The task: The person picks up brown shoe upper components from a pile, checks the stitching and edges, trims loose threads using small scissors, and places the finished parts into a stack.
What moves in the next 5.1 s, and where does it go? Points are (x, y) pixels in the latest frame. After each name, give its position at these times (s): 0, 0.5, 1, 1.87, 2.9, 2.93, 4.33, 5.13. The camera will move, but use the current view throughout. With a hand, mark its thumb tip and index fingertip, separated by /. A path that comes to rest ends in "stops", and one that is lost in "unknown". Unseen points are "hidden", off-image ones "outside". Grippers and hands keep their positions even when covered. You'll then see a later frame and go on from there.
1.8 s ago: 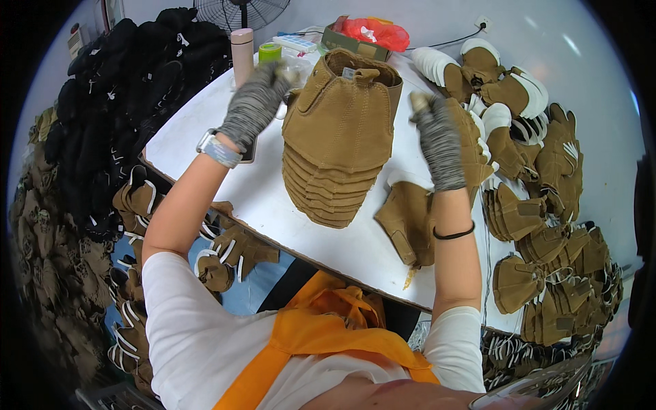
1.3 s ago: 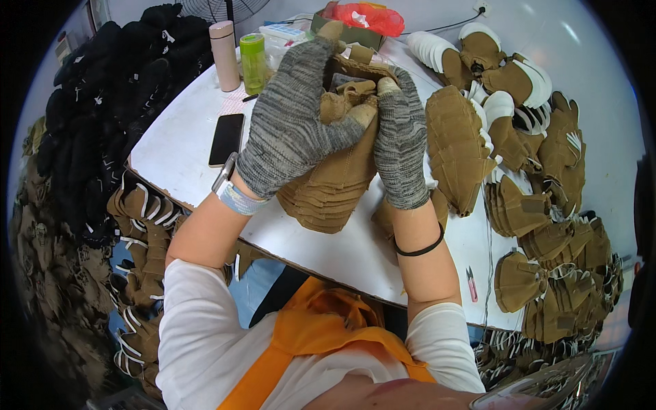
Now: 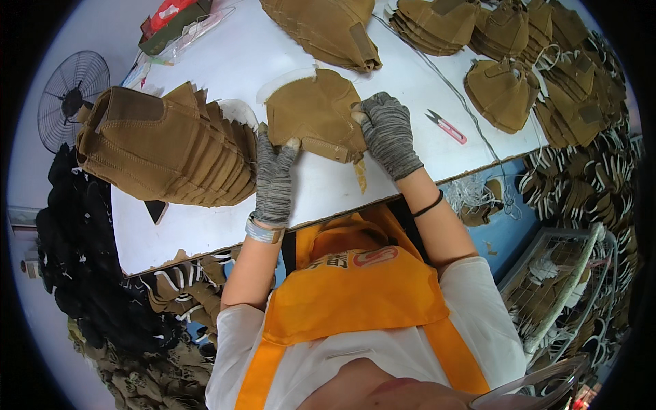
brown shoe upper with white toe edge: (314, 113) (320, 118) (310, 132) (317, 136) (337, 154) (337, 154) (333, 147) (320, 139)
small pink thread scissors: (447, 126) (447, 126) (447, 126) (436, 119) (375, 135) (374, 136) (431, 116) (363, 166)
left hand: (297, 141)/(275, 123) (301, 147)/(285, 127) (336, 176)/(322, 155) (329, 181)/(306, 155) (352, 131)/(347, 123) (351, 130)/(347, 122) (336, 125)/(330, 110) (308, 173)/(307, 166)
right hand: (360, 116)/(361, 107) (385, 120)/(386, 113) (366, 133)/(374, 129) (437, 125)/(445, 124) (382, 147)/(383, 133) (379, 148)/(381, 134) (432, 119)/(441, 110) (372, 179)/(371, 159)

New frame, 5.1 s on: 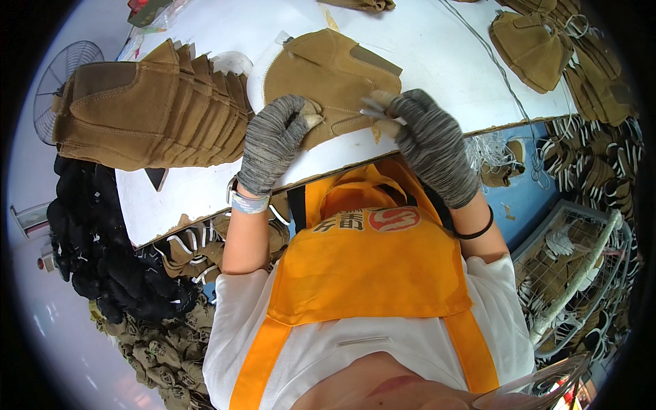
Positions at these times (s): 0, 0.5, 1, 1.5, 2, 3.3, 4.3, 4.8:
brown shoe upper with white toe edge: (326, 84) (324, 80) (321, 87) (323, 85) (311, 103) (362, 109) (366, 103) (371, 93)
small pink thread scissors: (375, 111) (371, 121) (398, 78) (442, 55) (458, 70) stops
left hand: (312, 121)/(311, 113) (328, 137)/(320, 121) (285, 118)/(289, 110) (268, 148)/(274, 132) (299, 125)/(295, 107) (338, 126)/(316, 87) (348, 137)/(343, 119) (321, 105)/(332, 86)
right hand: (386, 127)/(385, 104) (370, 134)/(373, 111) (407, 96)/(405, 73) (437, 59)/(447, 45) (382, 118)/(387, 88) (565, 242)/(579, 237) (408, 88)/(417, 60) (444, 49)/(424, 40)

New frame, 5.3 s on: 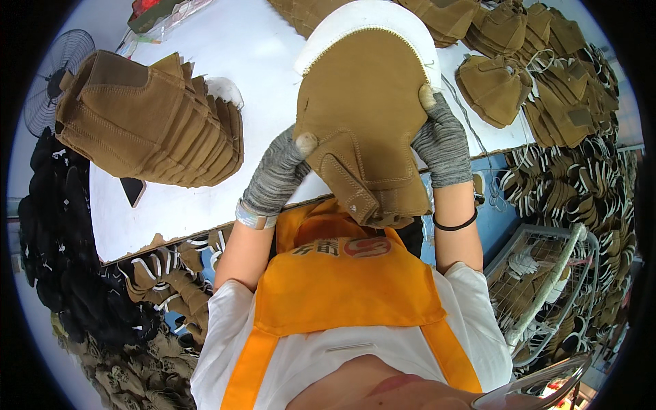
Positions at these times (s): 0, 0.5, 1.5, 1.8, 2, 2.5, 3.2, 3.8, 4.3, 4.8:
brown shoe upper with white toe edge: (364, 115) (350, 96) (326, 64) (312, 74) (302, 91) (314, 80) (308, 86) (277, 93) (289, 139) (305, 118)
left hand: (313, 139)/(330, 128) (288, 90)/(328, 87) (242, 87)/(287, 63) (239, 104)/(290, 72) (229, 109)/(279, 70) (245, 94)/(286, 64) (274, 108)/(286, 72) (231, 141)/(257, 89) (234, 159)/(267, 122) (244, 166)/(253, 120)
right hand: (429, 86)/(411, 79) (413, 105)/(374, 95) (368, 118)/(362, 99) (362, 127)/(354, 98) (352, 138)/(348, 107) (367, 125)/(355, 111) (409, 107)/(381, 130) (416, 96)/(377, 99) (369, 132)/(341, 99) (374, 142)/(356, 90)

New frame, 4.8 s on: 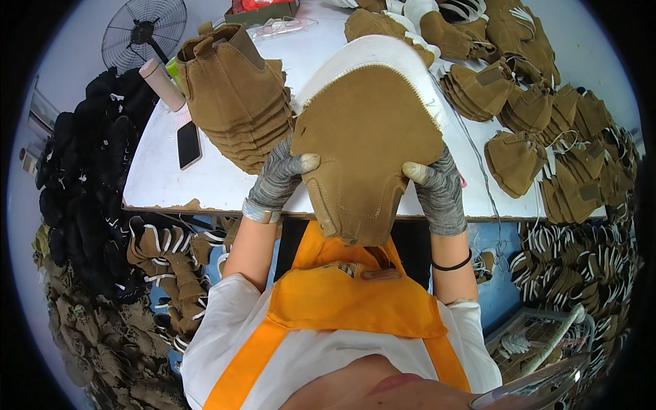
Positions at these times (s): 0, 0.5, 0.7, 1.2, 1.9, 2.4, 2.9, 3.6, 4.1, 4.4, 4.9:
tall nested stack of brown shoe uppers: (236, 97) (236, 97) (236, 97) (236, 97) (236, 97) (236, 97) (236, 97) (251, 104) (252, 111) (252, 107) (262, 103)
brown shoe upper with white toe edge: (364, 141) (352, 138) (355, 155) (349, 188) (225, 35) (234, 39) (241, 54) (241, 54) (242, 68) (240, 63) (252, 55)
left hand: (309, 160)/(322, 133) (298, 156)/(311, 139) (298, 165)/(306, 141) (305, 197)/(324, 175) (189, 67)/(190, 62) (207, 77)/(206, 64) (193, 77)/(194, 63) (233, 46)/(202, 25) (226, 52)/(190, 37) (221, 37)/(199, 20) (254, 5)/outside
right hand: (409, 168)/(404, 133) (399, 165)/(391, 126) (394, 173)/(389, 137) (403, 177)/(386, 158) (262, 3)/(259, 11) (275, 49)/(274, 34) (297, 54)/(310, 44) (349, 185)/(351, 175) (349, 185)/(351, 176) (347, 185)/(349, 176) (321, 184)/(321, 155)

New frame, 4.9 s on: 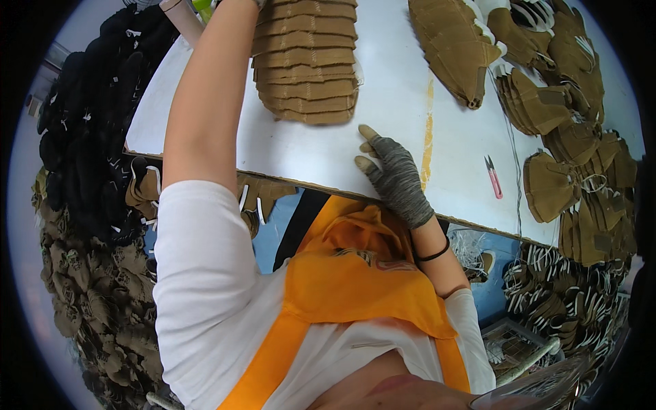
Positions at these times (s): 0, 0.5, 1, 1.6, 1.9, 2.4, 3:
tall nested stack of brown shoe uppers: (305, 53) (311, 52) (310, 46) (308, 39) (307, 39) (316, 40) (317, 21)
right hand: (361, 160)/(367, 127) (340, 136)/(345, 101) (329, 116)/(344, 82) (318, 78)/(342, 39) (318, 74)/(341, 30) (312, 63)/(349, 2) (333, 115)/(344, 57)

